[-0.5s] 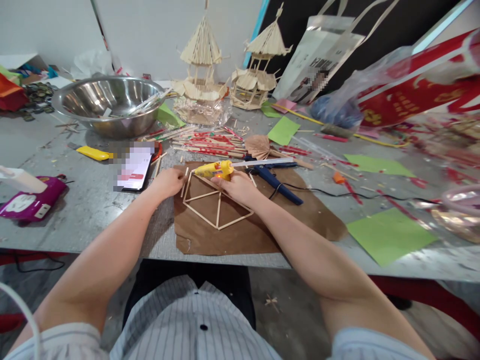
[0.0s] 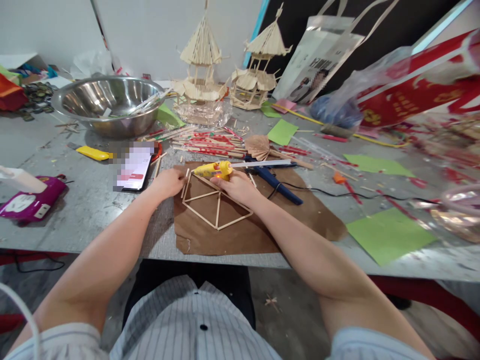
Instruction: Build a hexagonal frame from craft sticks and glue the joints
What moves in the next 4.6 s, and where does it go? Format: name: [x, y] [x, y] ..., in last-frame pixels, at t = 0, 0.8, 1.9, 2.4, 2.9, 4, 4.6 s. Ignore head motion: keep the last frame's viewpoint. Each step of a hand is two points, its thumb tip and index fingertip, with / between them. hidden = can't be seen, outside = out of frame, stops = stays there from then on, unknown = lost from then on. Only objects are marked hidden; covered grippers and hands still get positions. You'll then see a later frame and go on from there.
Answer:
left hand: [188, 178]/[182, 183] [189, 181]/[184, 185] [191, 181]/[182, 184] [191, 183]/[182, 187] [189, 187]/[179, 193] [185, 185]/[180, 189] [189, 185]/[181, 189]
right hand: [211, 178]/[211, 174] [218, 174]/[219, 181] stops

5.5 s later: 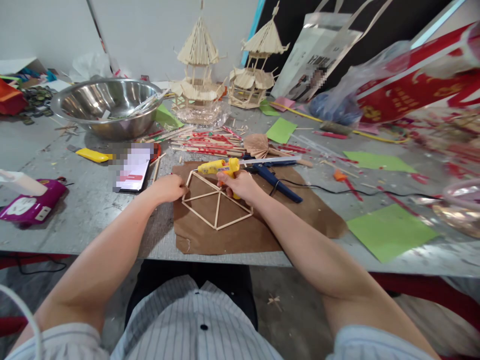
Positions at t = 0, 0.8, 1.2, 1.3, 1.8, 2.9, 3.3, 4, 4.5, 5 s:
yellow hot glue gun: [223, 166] [233, 168] [238, 162] [246, 158] [283, 148] [273, 155] [278, 157] stops
thin wooden craft stick: [155, 170] hidden hidden hidden [158, 203] [196, 160] [207, 166] [207, 193] [236, 172] [235, 170]
left hand: [186, 190]/[181, 194] [177, 176]/[172, 178] [164, 173]/[157, 169] [163, 175]/[157, 171] [164, 178]/[162, 172] [185, 170]/[187, 169] [195, 180]/[199, 180] [198, 192]/[199, 194] [157, 149]/[159, 148] [159, 171]/[165, 163]
right hand: [218, 174]/[219, 183] [229, 170]/[227, 180] [233, 164]/[229, 174] [241, 158]/[236, 169] [275, 146]/[272, 153] [280, 153]/[288, 156] [232, 171]/[223, 166] [228, 184]/[225, 186] [238, 167]/[234, 168] [239, 167]/[235, 167]

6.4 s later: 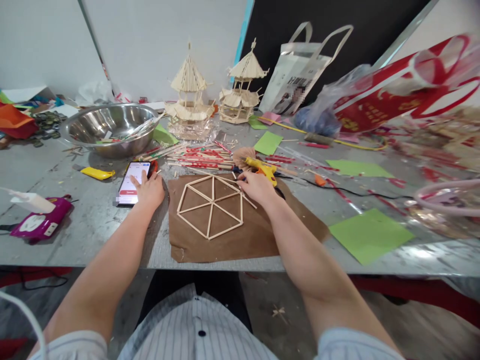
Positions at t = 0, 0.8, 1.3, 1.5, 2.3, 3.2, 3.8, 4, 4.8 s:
thin wooden craft stick: [229, 183] [235, 184] [235, 182] [235, 182] [226, 179] [207, 184] [197, 199] [198, 198] [207, 179]
left hand: [159, 185]/[164, 177] [156, 186]/[158, 183] [159, 191]/[161, 189] [160, 192]/[163, 189] [159, 193]/[162, 188] [163, 193]/[170, 189] [161, 193]/[165, 192] [161, 195]/[166, 193] [177, 176]/[174, 176]
right hand: [239, 182]/[238, 181] [246, 195]/[246, 196] [243, 189]/[244, 191] [243, 191]/[245, 193] [235, 190]/[237, 192] [215, 197]/[218, 199] [213, 206]/[212, 205] [213, 205]/[213, 204] [215, 192]/[222, 194]

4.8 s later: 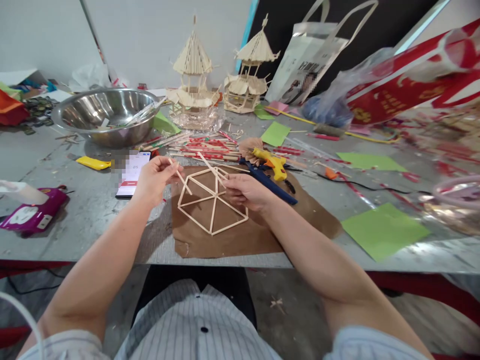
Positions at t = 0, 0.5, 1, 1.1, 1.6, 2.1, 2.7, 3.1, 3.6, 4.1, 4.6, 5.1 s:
thin wooden craft stick: [212, 170] [206, 188] [204, 186] [204, 186] [211, 193] [216, 167] [208, 188] [201, 199] [200, 199] [198, 200] stops
pair of wooden craft sticks: [179, 176] [195, 189] [197, 189] [197, 189] [203, 195] [182, 172] [181, 178] stops
left hand: [179, 166]/[176, 166] [194, 177]/[188, 174] [193, 176]/[189, 177] [193, 176]/[189, 177] [202, 185]/[199, 182] [168, 157]/[165, 157] [169, 169]/[167, 165] [204, 199]/[199, 199] [192, 200]/[188, 204] [193, 199]/[188, 202] [191, 202]/[189, 202] [190, 203]/[188, 204]
right hand: [220, 184]/[228, 186] [207, 201]/[212, 203] [209, 188]/[213, 194] [210, 187]/[213, 194] [208, 190]/[208, 195] [229, 168]/[226, 176] [216, 191]/[217, 189] [209, 197]/[209, 197] [218, 191]/[217, 191] [212, 197]/[211, 197] stops

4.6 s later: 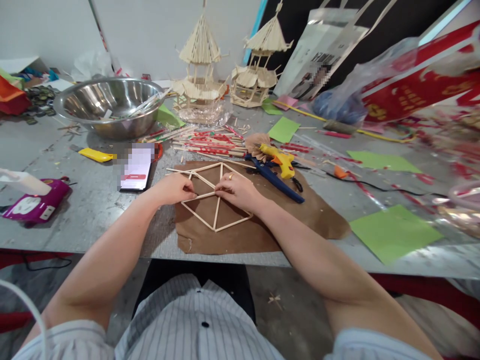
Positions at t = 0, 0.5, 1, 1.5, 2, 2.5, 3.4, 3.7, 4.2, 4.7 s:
thin wooden craft stick: [199, 198] [199, 198] [200, 197] [200, 196] [199, 196] [200, 187] [208, 175] [205, 170] [209, 166] [210, 169]
pair of wooden craft sticks: [181, 171] [181, 171] [181, 171] [181, 171] [186, 173] [182, 173] [182, 172] [179, 172] [178, 162] [193, 171]
left hand: [195, 197]/[192, 197] [193, 198]/[191, 199] [192, 198]/[190, 200] [194, 198]/[191, 199] [189, 181]/[187, 181] [178, 176]/[177, 176] [178, 176]/[177, 178] [170, 181]/[174, 179] [169, 176]/[173, 169] [199, 174]/[197, 177]
right hand: [216, 193]/[215, 194] [216, 193]/[214, 194] [221, 187]/[220, 189] [220, 190]/[217, 192] [216, 193]/[216, 193] [217, 187]/[217, 188] [221, 180]/[220, 182] [222, 177]/[216, 172] [222, 176]/[218, 171] [216, 181]/[217, 179]

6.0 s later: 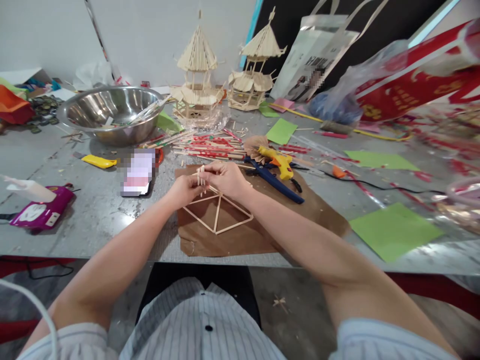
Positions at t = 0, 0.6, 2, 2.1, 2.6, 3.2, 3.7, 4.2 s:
thin wooden craft stick: [204, 179] [206, 182] [207, 181] [209, 180] [230, 162] [208, 187] [201, 200] [199, 200]
pair of wooden craft sticks: [200, 179] [202, 182] [204, 181] [205, 181] [205, 181] [180, 177] [198, 179] [199, 183]
left hand: [207, 188]/[208, 190] [209, 192]/[208, 196] [210, 190]/[212, 191] [211, 191]/[211, 193] [207, 187]/[209, 186] [179, 178]/[180, 173] [207, 183]/[203, 183] [198, 186]/[193, 190]
right hand: [201, 176]/[197, 175] [201, 184]/[197, 181] [204, 182]/[204, 178] [206, 181]/[206, 177] [241, 151]/[243, 153] [220, 178]/[221, 176] [213, 188]/[211, 182] [214, 195]/[212, 197]

